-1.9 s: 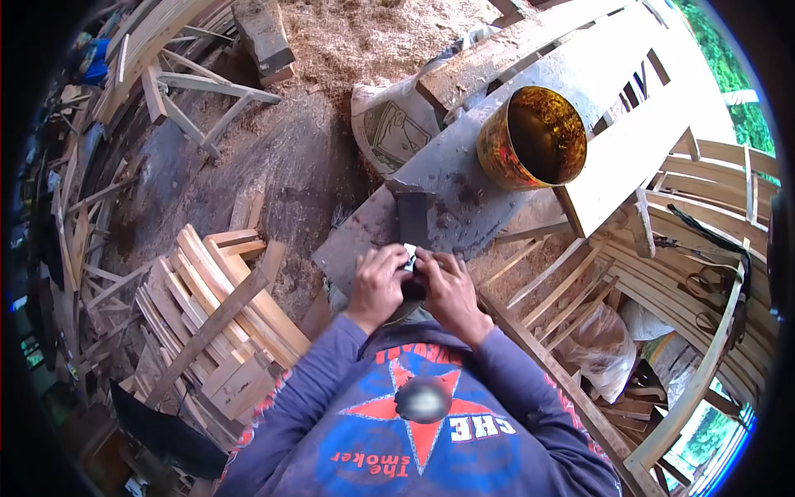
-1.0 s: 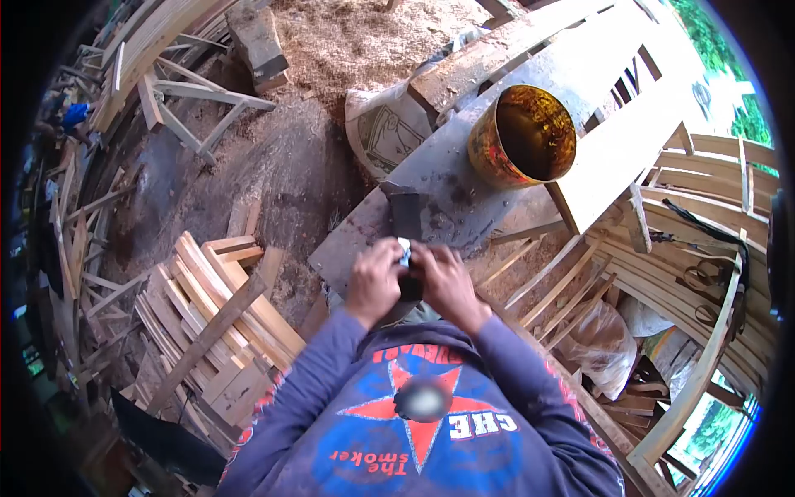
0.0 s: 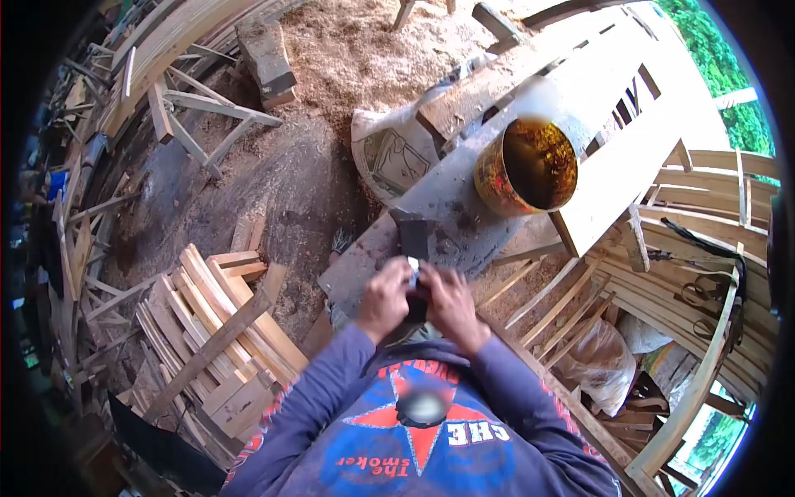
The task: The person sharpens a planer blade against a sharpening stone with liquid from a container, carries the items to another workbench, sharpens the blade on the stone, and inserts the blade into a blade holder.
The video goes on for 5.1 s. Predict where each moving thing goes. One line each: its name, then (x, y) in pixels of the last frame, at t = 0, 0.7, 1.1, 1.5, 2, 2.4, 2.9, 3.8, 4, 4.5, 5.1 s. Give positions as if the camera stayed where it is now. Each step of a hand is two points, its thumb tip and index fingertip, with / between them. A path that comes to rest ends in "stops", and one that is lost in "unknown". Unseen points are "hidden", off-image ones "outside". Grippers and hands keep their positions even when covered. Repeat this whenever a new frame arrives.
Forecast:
metal sharpening jig with planer blades: (412, 271) (409, 250) (401, 239) (412, 281) (411, 238) (418, 266) (412, 237) (406, 254) (406, 255) (416, 259) (408, 270)
left hand: (409, 282)/(412, 268) (403, 261)/(407, 249) (400, 254)/(401, 243) (408, 290)/(410, 278) (405, 246)/(409, 233) (413, 277)/(418, 265) (407, 247)/(409, 235) (404, 263)/(404, 251) (401, 264)/(402, 250) (408, 248)/(392, 254) (404, 267)/(396, 275)
right hand: (423, 292)/(423, 262) (417, 270)/(417, 245) (412, 266)/(412, 242) (424, 297)/(421, 271) (421, 262)/(423, 234) (433, 289)/(431, 262) (427, 261)/(423, 230) (421, 274)/(418, 246) (419, 272)/(416, 255) (429, 280)/(435, 258) (425, 289)/(422, 266)

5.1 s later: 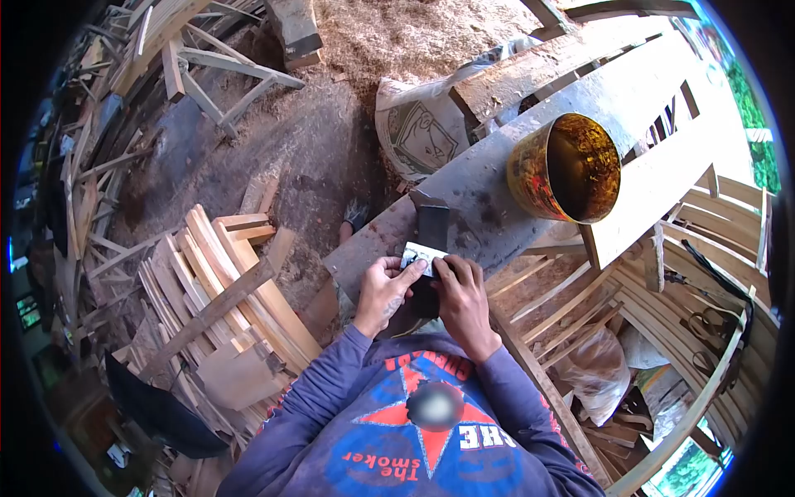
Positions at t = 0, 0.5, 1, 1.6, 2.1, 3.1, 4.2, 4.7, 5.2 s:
metal sharpening jig with planer blades: (424, 262) (416, 265) (412, 236) (408, 242) (411, 274) (412, 267) (426, 231) (435, 266) (451, 289)
left hand: (420, 259)/(409, 265) (417, 262)/(410, 284) (411, 231)/(406, 254) (405, 238)/(402, 259) (410, 264)/(402, 277) (409, 248)/(403, 262) (427, 229)/(417, 249) (440, 260)/(427, 282) (453, 294)/(441, 295)
right hand: (439, 285)/(439, 261) (437, 288)/(434, 263) (434, 261)/(429, 235) (431, 263)/(425, 241) (432, 290)/(427, 268) (433, 286)/(428, 264) (443, 259)/(443, 238) (444, 293)/(450, 269) (459, 316)/(476, 296)

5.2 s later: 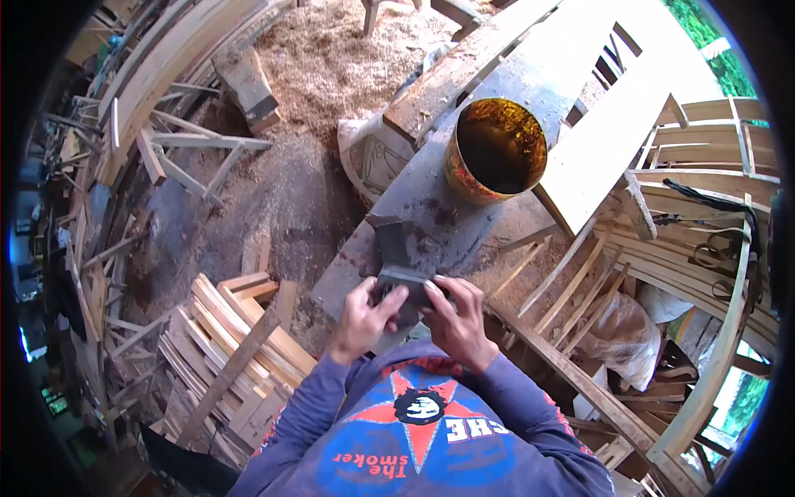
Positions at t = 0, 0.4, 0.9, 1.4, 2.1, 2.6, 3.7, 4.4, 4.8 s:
metal sharpening jig with planer blades: (405, 287) (418, 349) (435, 365) (368, 350) (374, 350) (402, 347) (420, 351) stops
left hand: (403, 290)/(398, 295) (398, 354)/(401, 341) (419, 369)/(417, 360) (361, 369)/(338, 360) (361, 363)/(348, 361) (378, 357)/(382, 354) (385, 346)/(411, 330) (389, 343)/(399, 336) (396, 344)/(405, 332)
right hand: (424, 311)/(427, 288) (444, 336)/(438, 315) (452, 349)/(463, 321) (402, 377)/(390, 345) (415, 344)/(407, 350) (461, 299)/(457, 292) (443, 345)/(426, 324) (447, 364)/(446, 281) (445, 362)/(458, 302)

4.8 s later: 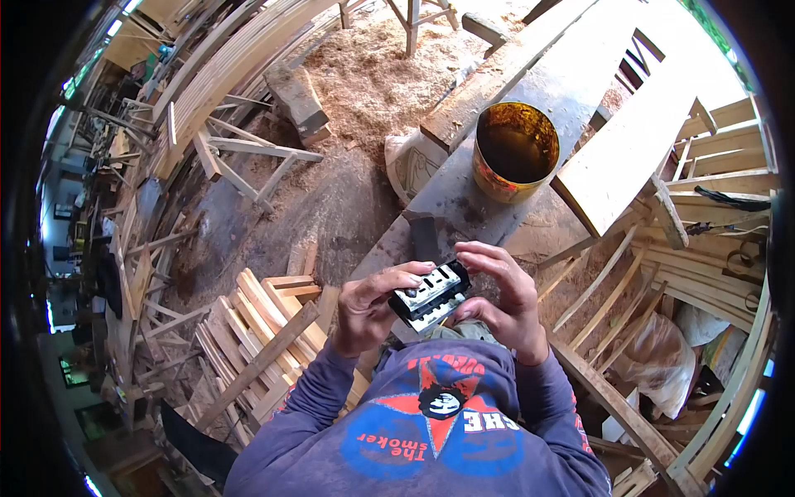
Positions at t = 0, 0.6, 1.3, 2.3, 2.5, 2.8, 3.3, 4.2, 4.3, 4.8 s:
metal sharpening jig with planer blades: (430, 296) (431, 299) (429, 317) (401, 316) (400, 321) (399, 324) (406, 323) (404, 328) (400, 328) (397, 330)
left hand: (409, 297)/(416, 281) (415, 300)/(423, 286) (402, 319)/(413, 302) (380, 314)/(379, 296) (381, 319)/(378, 301) (381, 326)/(378, 306) (391, 323)/(388, 301) (396, 330)/(389, 302) (395, 334)/(385, 303) (394, 337)/(392, 310)
right hand: (451, 317)/(463, 256) (437, 315)/(450, 279) (476, 319)/(478, 269) (432, 333)/(443, 306) (434, 336)/(436, 326) (432, 338)/(433, 326) (441, 332)/(442, 322) (424, 342)/(431, 326) (423, 339)/(428, 326) (410, 345)/(417, 327)

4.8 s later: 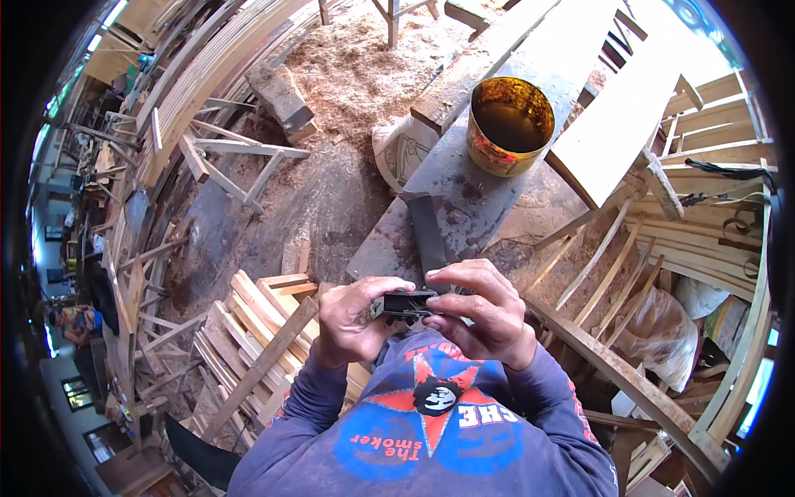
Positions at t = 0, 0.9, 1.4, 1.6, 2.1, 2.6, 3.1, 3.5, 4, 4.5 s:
metal sharpening jig with planer blades: (411, 304) (408, 280) (434, 291) (450, 301) (459, 288) (447, 276) (492, 235) (492, 100) (508, 106) (524, 112)
left hand: (406, 315)/(403, 285) (390, 281)/(382, 271) (421, 304)/(406, 277) (433, 319)/(426, 298) (446, 308)/(434, 294) (432, 290)/(422, 282) (467, 284)/(448, 252) (367, 270)/(357, 258) (340, 272)/(337, 264) (404, 278)/(400, 266)
right hand: (427, 320)/(434, 297) (469, 279)/(459, 257) (455, 299)/(445, 249) (461, 298)/(451, 247) (468, 283)/(460, 231) (457, 270)/(448, 220) (513, 222)/(499, 184) (504, 99)/(492, 76) (497, 130)/(501, 130) (533, 97)/(537, 88)

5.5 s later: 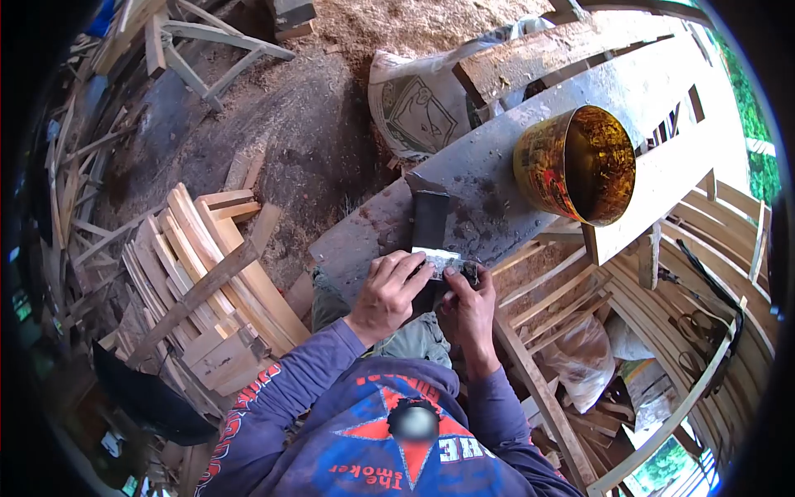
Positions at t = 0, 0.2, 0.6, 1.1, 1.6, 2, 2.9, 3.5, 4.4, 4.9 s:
metal sharpening jig with planer blades: (442, 266) (443, 263) (449, 243) (447, 240) (445, 243) (444, 253) (453, 236) (462, 225) (455, 212) (445, 257)
left hand: (410, 288)/(429, 265) (409, 282)/(429, 265) (416, 266)/(434, 251) (420, 262)/(434, 247) (421, 266)/(432, 251) (422, 270)/(432, 256) (429, 262)/(441, 251) (433, 244)/(450, 231) (432, 237)/(442, 223) (422, 277)/(433, 268)
right hand: (450, 268)/(463, 264) (444, 264)/(458, 262) (452, 246)/(462, 246) (454, 245)/(466, 238) (450, 246)/(466, 235) (451, 247)/(466, 235) (460, 240)/(474, 233) (473, 223)/(485, 215) (466, 207)/(478, 201) (452, 253)/(464, 245)

